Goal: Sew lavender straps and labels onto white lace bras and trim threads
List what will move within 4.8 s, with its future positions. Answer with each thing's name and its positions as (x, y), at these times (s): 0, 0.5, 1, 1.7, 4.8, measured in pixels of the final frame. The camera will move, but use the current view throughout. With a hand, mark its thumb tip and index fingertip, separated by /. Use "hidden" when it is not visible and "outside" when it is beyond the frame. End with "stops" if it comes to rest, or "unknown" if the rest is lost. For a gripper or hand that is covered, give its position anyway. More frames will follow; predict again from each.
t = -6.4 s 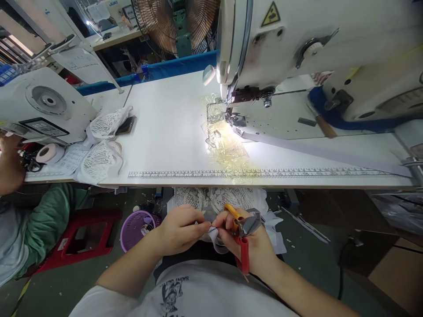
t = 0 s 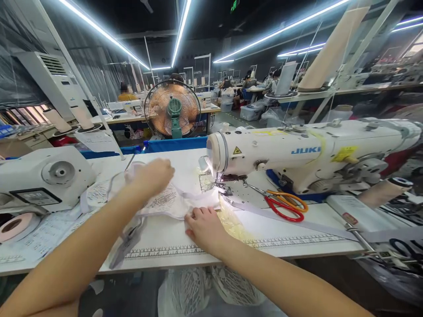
white lace bra with lavender straps: (152, 204) (148, 207) (151, 205) (156, 202) (167, 193)
left hand: (168, 177)/(168, 177) (191, 223)/(191, 217) (205, 197)/(212, 197) (211, 199)/(213, 201) unknown
right hand: (187, 230)/(188, 219) (213, 240)/(207, 224) (215, 239)/(211, 221) (225, 229)/(221, 216) (225, 234)/(221, 224)

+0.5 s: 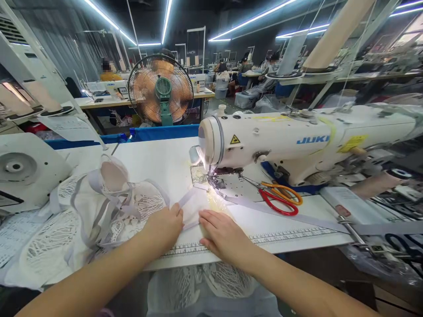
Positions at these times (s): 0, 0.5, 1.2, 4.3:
white lace bra with lavender straps: (129, 207) (133, 205) (138, 202) (150, 192)
left hand: (179, 223)/(179, 215) (195, 193)/(202, 192) (201, 195)/(204, 197) unknown
right hand: (202, 239)/(197, 222) (204, 239)/(201, 219) (216, 228)/(212, 213) (216, 234)/(211, 222)

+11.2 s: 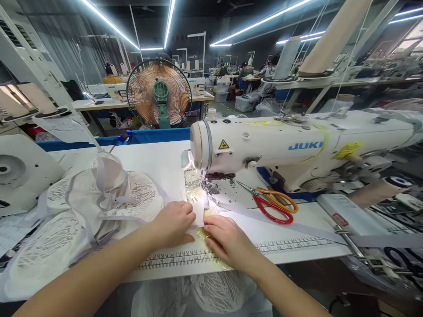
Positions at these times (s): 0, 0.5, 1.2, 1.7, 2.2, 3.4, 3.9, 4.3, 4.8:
white lace bra with lavender straps: (126, 201) (124, 198) (118, 201) (192, 199) (167, 193) (131, 197) (132, 195) (130, 190) (131, 190)
left hand: (193, 236)/(188, 224) (191, 220)/(192, 227) (194, 200)/(203, 195) unknown
right hand: (210, 239)/(203, 234) (203, 220)/(198, 208) (200, 218)/(188, 225) (203, 216)/(202, 217) (210, 210)/(205, 207) (204, 211)/(202, 201) (203, 210)/(203, 202) (208, 218)/(205, 207) (206, 222)/(206, 211)

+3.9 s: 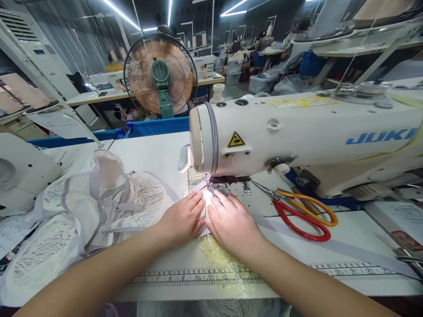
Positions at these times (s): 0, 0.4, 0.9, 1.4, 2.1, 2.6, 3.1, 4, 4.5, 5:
white lace bra with lavender straps: (122, 201) (119, 195) (121, 195) (117, 195) (117, 195) (117, 190) (118, 192) (123, 192) stops
left hand: (204, 220)/(206, 204) (199, 217)/(209, 208) (203, 214)/(206, 204) (191, 216)/(196, 215) (202, 213)/(206, 207) (204, 208)/(205, 200) (200, 209)/(201, 203) (202, 205)/(202, 205) (199, 204)/(197, 206) (203, 203)/(203, 196)
right hand: (206, 217)/(207, 206) (211, 228)/(209, 215) (209, 232)/(210, 218) (203, 226)/(207, 213) (204, 230)/(206, 211) (197, 231)/(205, 206) (208, 238)/(210, 214) (208, 228)/(208, 215) (230, 226)/(215, 213) (227, 219)/(209, 202)

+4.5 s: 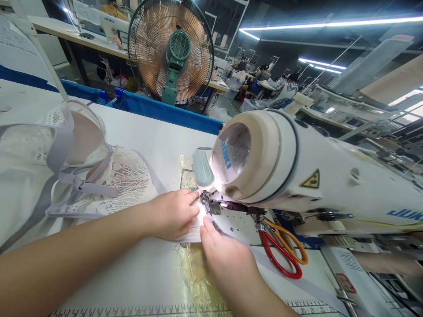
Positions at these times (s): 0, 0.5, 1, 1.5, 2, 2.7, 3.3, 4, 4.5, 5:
left hand: (191, 219)/(186, 219) (194, 217)/(194, 208) (195, 219)/(188, 218) (202, 222)/(197, 215) (197, 219)/(196, 217) (195, 216)/(191, 217) (197, 233)/(199, 220) (194, 232)/(198, 229) (193, 231)/(195, 235) (189, 217)/(197, 217)
right hand: (219, 251)/(201, 230) (217, 242)/(199, 216) (217, 249)/(199, 229) (218, 241)/(201, 220) (212, 249)/(204, 234) (209, 258)/(202, 237) (209, 259)/(202, 235) (208, 266)/(206, 248) (210, 257)/(204, 234) (203, 253)/(202, 223)

